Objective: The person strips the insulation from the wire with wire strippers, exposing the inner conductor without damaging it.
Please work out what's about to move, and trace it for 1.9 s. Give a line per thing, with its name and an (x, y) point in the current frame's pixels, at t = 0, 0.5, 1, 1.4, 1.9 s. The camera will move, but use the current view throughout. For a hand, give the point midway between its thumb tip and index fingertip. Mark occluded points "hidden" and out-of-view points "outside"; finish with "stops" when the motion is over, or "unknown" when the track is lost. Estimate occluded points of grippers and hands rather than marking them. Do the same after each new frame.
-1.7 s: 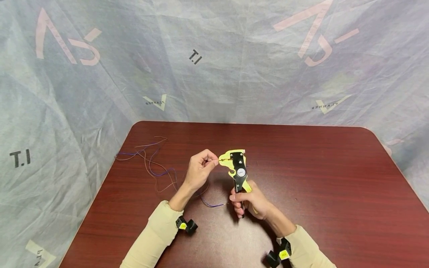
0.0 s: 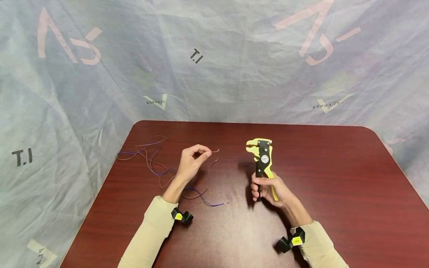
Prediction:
yellow and black wire stripper: (264, 162) (274, 165) (282, 168) (285, 170) hidden
thin brown wire: (212, 152) (212, 151) (212, 159) (215, 165) hidden
left hand: (211, 153) (211, 152) (211, 158) (214, 165) unknown
right hand: (255, 182) (262, 184) (272, 185) (277, 188) unknown

